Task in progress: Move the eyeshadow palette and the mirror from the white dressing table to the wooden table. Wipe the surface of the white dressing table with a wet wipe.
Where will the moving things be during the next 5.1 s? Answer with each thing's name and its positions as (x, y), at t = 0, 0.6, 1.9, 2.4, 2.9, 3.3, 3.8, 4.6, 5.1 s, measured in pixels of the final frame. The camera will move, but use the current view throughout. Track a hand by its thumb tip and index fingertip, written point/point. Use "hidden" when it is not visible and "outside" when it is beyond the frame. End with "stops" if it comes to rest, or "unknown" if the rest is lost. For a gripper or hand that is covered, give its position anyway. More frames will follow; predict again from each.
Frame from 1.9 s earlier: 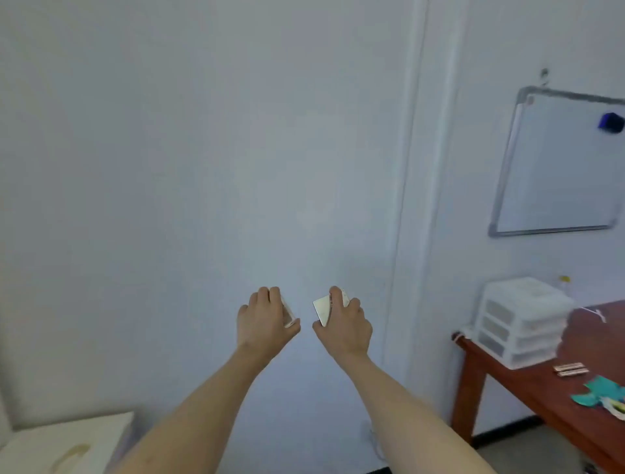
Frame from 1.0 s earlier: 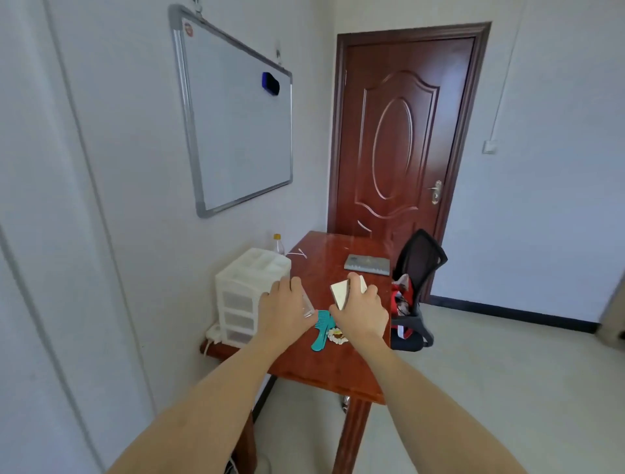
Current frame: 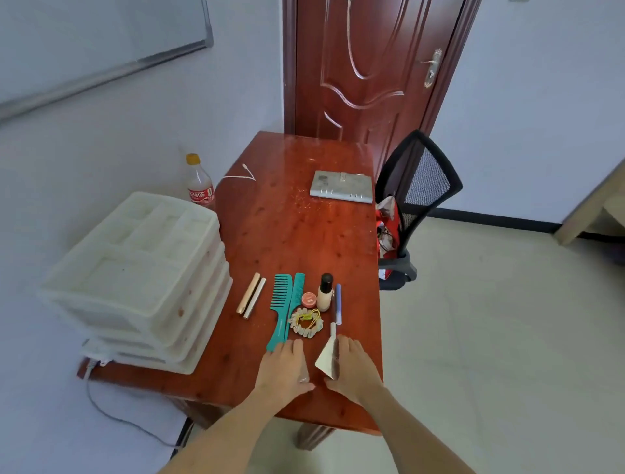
clear pink eyeshadow palette: (304, 371) (301, 365) (295, 344) hidden hidden hidden hidden hidden hidden
left hand: (319, 377)/(303, 341) (317, 382)/(314, 335) (295, 330)/(295, 300) (225, 244)/(203, 188) unknown
right hand: (321, 378)/(333, 334) (320, 385)/(326, 343) (319, 312)/(327, 293) (256, 226)/(256, 177) unknown

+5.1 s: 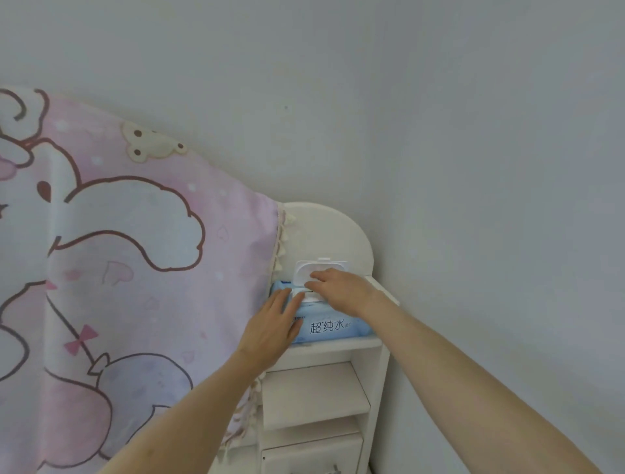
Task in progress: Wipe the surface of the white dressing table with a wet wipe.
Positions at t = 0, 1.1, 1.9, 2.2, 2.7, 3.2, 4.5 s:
white wet wipe: (312, 293) (318, 294) outside outside outside outside outside
left hand: (299, 317)/(300, 295) (289, 340)/(297, 310) outside outside outside outside outside
right hand: (325, 285)/(309, 277) (359, 264)/(342, 266) outside outside outside outside outside

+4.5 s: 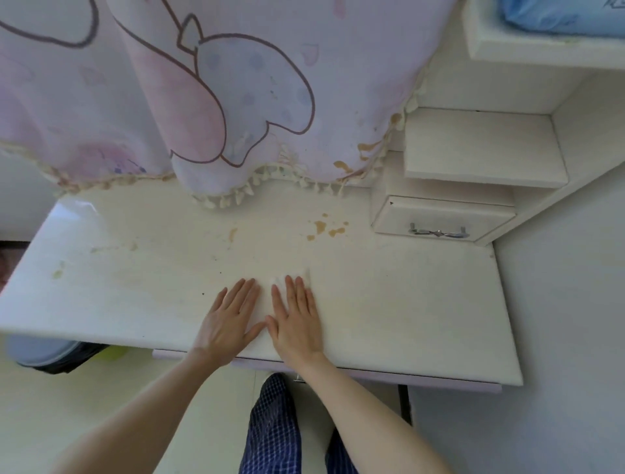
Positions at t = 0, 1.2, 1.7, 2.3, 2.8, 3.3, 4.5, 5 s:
white wet wipe: (289, 283) (311, 223) (198, 253) (227, 255) (111, 219) (73, 222) (60, 242) (47, 263)
left hand: (264, 313)/(248, 291) (227, 298)/(230, 280) (159, 311)/(147, 302) (157, 317)/(163, 299) (31, 307)/(26, 287) (7, 298)/(19, 292) outside/(19, 295) outside
right hand: (270, 311)/(280, 292) (297, 247)/(304, 232) (190, 291)/(195, 273) (198, 283)/(217, 266) (82, 244)/(108, 223) (53, 248)/(69, 229) (21, 271)/(53, 253) (42, 291)/(49, 259)

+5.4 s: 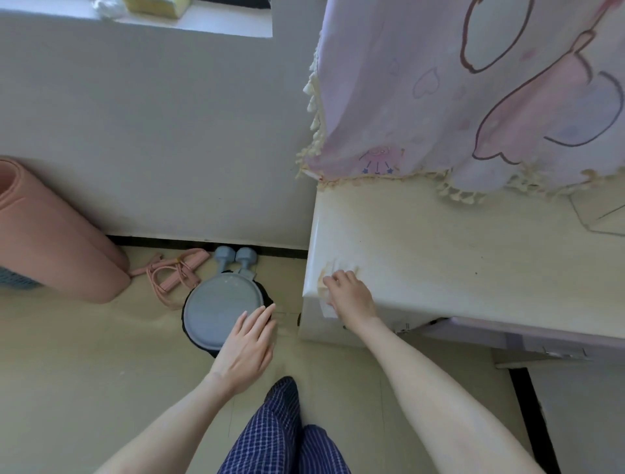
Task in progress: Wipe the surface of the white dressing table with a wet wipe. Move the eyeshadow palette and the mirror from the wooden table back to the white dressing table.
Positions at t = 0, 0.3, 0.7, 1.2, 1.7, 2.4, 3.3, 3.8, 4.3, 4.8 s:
white wet wipe: (332, 279) (292, 326) (234, 385) (225, 381) (233, 376) (235, 381) hidden hidden hidden hidden
round gray-blue trash can lid: (221, 310) (221, 310) (221, 310) (221, 310) (219, 314) (217, 305) (226, 309) (231, 320) stops
left hand: (272, 340)/(270, 327) (242, 373)/(244, 350) (166, 391)/(186, 362) (172, 374)/(187, 347) (193, 351)/(208, 328) (189, 333)/(196, 312) (182, 363)/(196, 333) (181, 350)/(198, 320) (261, 361)/(301, 326) unknown
right hand: (335, 302)/(330, 286) (303, 317)/(299, 310) (243, 381)/(241, 382) (229, 387)/(230, 377) (236, 381)/(235, 375) (236, 385)/(236, 379) (253, 390)/(248, 387) (242, 348)/(250, 337) (304, 413)/(352, 395) unknown

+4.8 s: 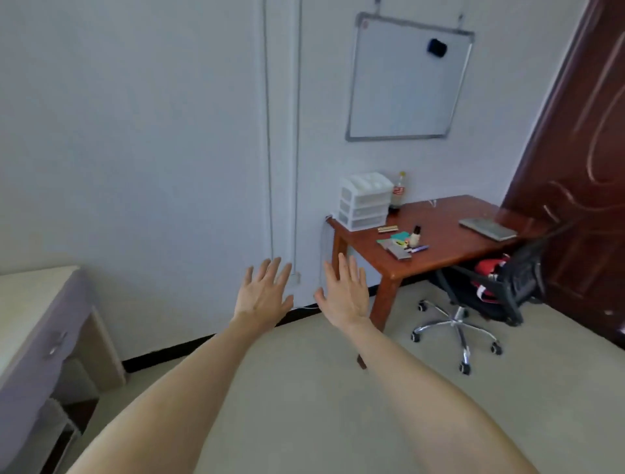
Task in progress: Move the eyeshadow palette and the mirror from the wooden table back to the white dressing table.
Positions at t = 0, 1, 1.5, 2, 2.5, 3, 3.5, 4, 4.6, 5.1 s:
clear pink eyeshadow palette: (386, 243) (386, 243) (386, 243) (389, 245) (384, 247) (348, 224) (262, 240) (135, 263) outside outside
flat rectangular compact mirror: (399, 252) (399, 252) (399, 252) (395, 256) (393, 258) (362, 227) (262, 234) (145, 254) outside outside
left hand: (293, 288)/(289, 254) (390, 248)/(389, 235) (387, 244)/(391, 237) (384, 250)/(393, 243) (385, 250)/(390, 241) (351, 227)/(339, 220) (265, 241)/(248, 245) (138, 264)/(111, 273) outside outside
right hand: (318, 282)/(328, 253) (412, 252)/(418, 243) (396, 251)/(398, 249) (400, 261)/(397, 259) (394, 267)/(397, 255) (363, 232)/(365, 223) (267, 243)/(261, 230) (153, 266)/(140, 248) outside outside

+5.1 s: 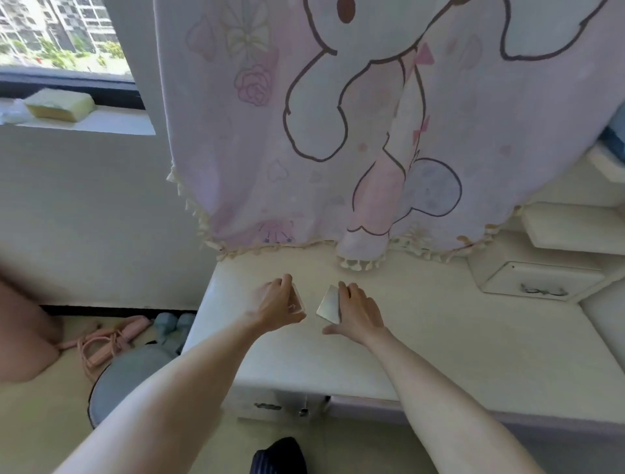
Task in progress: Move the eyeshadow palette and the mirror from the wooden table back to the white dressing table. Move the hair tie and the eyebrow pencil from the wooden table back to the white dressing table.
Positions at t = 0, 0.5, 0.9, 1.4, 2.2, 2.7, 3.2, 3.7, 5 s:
flat rectangular compact mirror: (330, 306) (314, 302) (313, 302) (343, 304) hidden hidden hidden hidden hidden
left hand: (306, 310)/(288, 289) (301, 312)/(296, 285) (305, 316)/(302, 287) (354, 308)/(358, 287) unknown
right hand: (320, 330)/(341, 283) (308, 325)/(319, 290) (308, 325)/(314, 282) (363, 313)/(377, 298) unknown

